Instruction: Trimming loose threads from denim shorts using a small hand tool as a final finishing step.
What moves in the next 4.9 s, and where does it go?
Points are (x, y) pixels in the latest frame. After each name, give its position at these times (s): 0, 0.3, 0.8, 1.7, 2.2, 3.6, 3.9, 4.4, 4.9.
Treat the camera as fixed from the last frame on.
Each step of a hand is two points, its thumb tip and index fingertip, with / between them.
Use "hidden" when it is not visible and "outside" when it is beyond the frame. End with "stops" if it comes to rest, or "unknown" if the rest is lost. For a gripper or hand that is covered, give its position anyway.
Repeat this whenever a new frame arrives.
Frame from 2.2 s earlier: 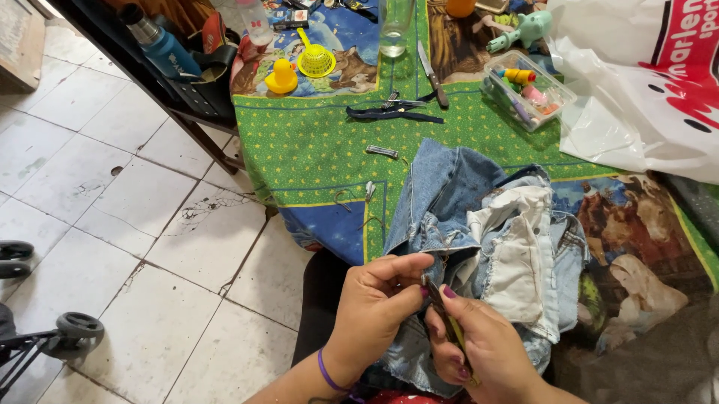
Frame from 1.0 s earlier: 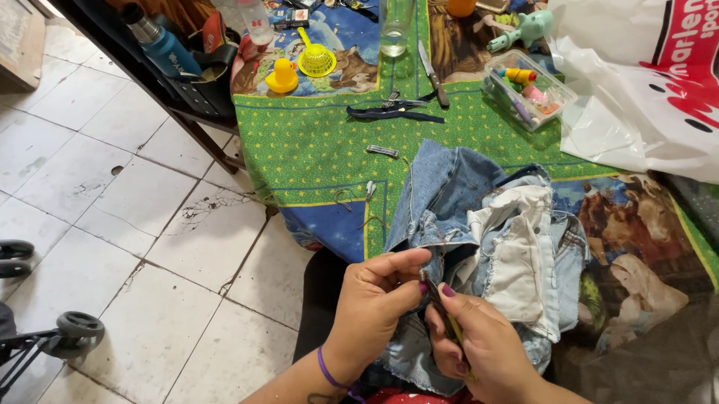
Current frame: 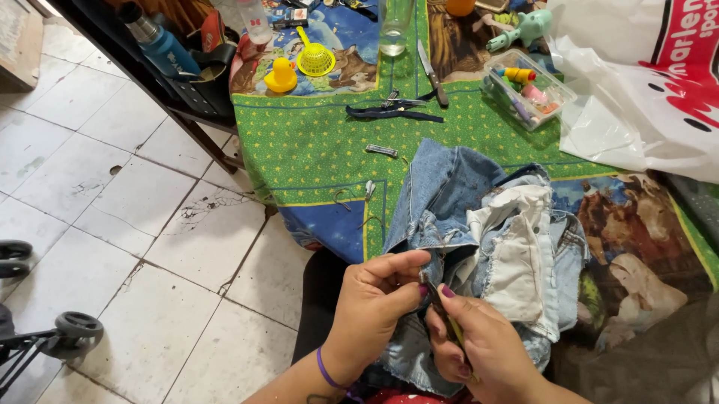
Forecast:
small thread snips: (445, 314) (445, 314) (478, 280) (469, 271) (468, 271) (485, 271) (482, 271) (466, 301) (450, 312)
left hand: (422, 288)/(430, 261) (424, 288)/(432, 261) (422, 290)/(430, 272) (439, 292)/(426, 296) (440, 298)/(424, 302) (428, 286)/(431, 297) (432, 278)/(428, 287) (425, 286)/(427, 294) (419, 297)/(425, 300)
right hand: (445, 283)/(438, 331) (444, 282)/(439, 331) (467, 285)/(450, 291) (438, 272)/(454, 287) (434, 274)/(433, 281) (453, 269)/(473, 288) (453, 270)/(475, 290) (470, 303)/(466, 337) (444, 314)/(474, 346)

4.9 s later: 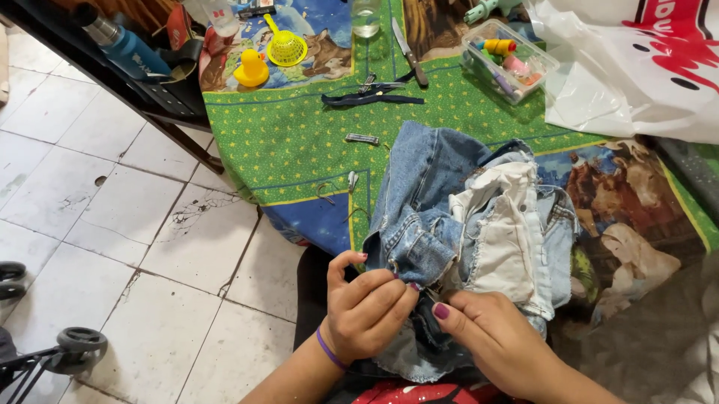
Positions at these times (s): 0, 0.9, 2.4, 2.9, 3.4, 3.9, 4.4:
small thread snips: (443, 303) (440, 298) (438, 297) (440, 300) (438, 296) (473, 278) (481, 267)
left hand: (405, 295)/(413, 296) (412, 303)/(417, 297) (413, 304)/(420, 302) (412, 304)/(418, 300) (413, 307)/(420, 303) (412, 304)/(419, 301) (420, 288)/(418, 294)
right hand: (437, 305)/(470, 335) (434, 299)/(466, 332) (435, 297)/(474, 329) (436, 301)/(467, 336) (435, 297)/(471, 329) (439, 280)/(466, 298) (447, 264)/(456, 270)

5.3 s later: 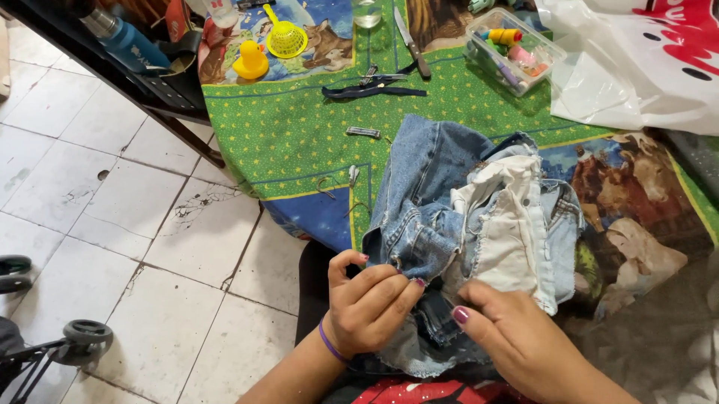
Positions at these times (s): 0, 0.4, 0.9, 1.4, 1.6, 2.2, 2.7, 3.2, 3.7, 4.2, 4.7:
small thread snips: (460, 303) (444, 298) (444, 298) (443, 294) (443, 295) (444, 298) (442, 297) (476, 277) (489, 265) (482, 263) (478, 264)
left hand: (411, 287)/(417, 291) (411, 296)/(418, 294) (412, 297)/(420, 295) (416, 302)/(423, 298) (416, 302)/(424, 298) (416, 303)/(424, 303) (419, 304)/(425, 303) (419, 304)/(422, 306) (421, 293)/(422, 295) (418, 283)/(410, 294) (447, 292)/(412, 303)
right hand: (458, 308)/(473, 330) (444, 300)/(474, 328) (444, 302)/(466, 327) (442, 298)/(470, 325) (441, 298)/(468, 323) (443, 301)/(456, 326) (442, 298)/(468, 324) (441, 282)/(472, 301) (452, 267)/(466, 277) (448, 264)/(459, 277) (445, 260)/(460, 278)

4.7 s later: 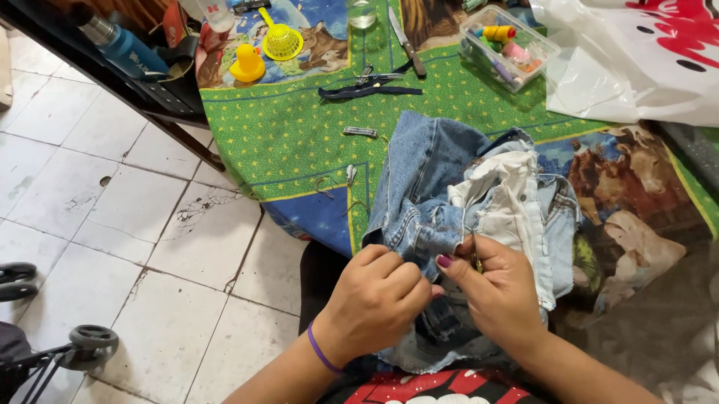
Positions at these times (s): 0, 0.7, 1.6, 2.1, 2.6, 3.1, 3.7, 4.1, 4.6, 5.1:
small thread snips: (475, 259) (482, 263) (450, 298) (449, 298) (451, 300) (450, 295) (467, 280) (475, 270) (469, 275) (511, 235)
left hand: (444, 287)/(410, 298) (426, 286)/(423, 287) (427, 301)/(424, 298) (427, 302)/(424, 299) (428, 307)/(427, 302) (430, 307)/(429, 299) (423, 304)/(422, 301) (427, 295)/(419, 292) (442, 288)/(412, 304) (431, 300)/(417, 292)
right hand: (442, 256)/(458, 273) (469, 265)/(462, 280) (445, 306)/(484, 331) (445, 304)/(485, 331) (449, 307)/(480, 332) (446, 300)/(480, 328) (440, 286)/(485, 302) (442, 266)/(459, 290) (440, 274)/(448, 294) (479, 238)/(490, 255)

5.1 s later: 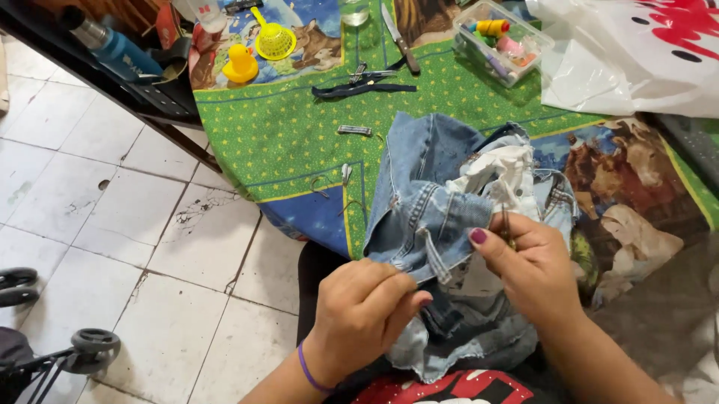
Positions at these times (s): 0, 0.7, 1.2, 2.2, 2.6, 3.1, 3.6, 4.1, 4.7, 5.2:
small thread snips: (507, 230) (500, 246) (511, 241) (447, 291) (446, 291) (447, 295) (449, 296) (443, 296) (441, 293) (453, 294)
left hand: (425, 297)/(412, 289) (391, 242)/(399, 234) (396, 247)/(406, 252) (404, 259)/(414, 264) (411, 270)/(417, 272) (406, 269)/(414, 277) (418, 265)/(414, 270) (421, 272)/(418, 275) (416, 270)/(414, 277) (412, 264)/(409, 273)
right hand: (475, 233)/(486, 251) (470, 248)/(469, 261) (488, 242)/(483, 249) (440, 260)/(425, 298) (439, 261)/(427, 299) (439, 269)/(443, 309) (441, 265)/(435, 302) (438, 268)/(431, 303) (435, 269)/(441, 305) (445, 265)/(447, 305)

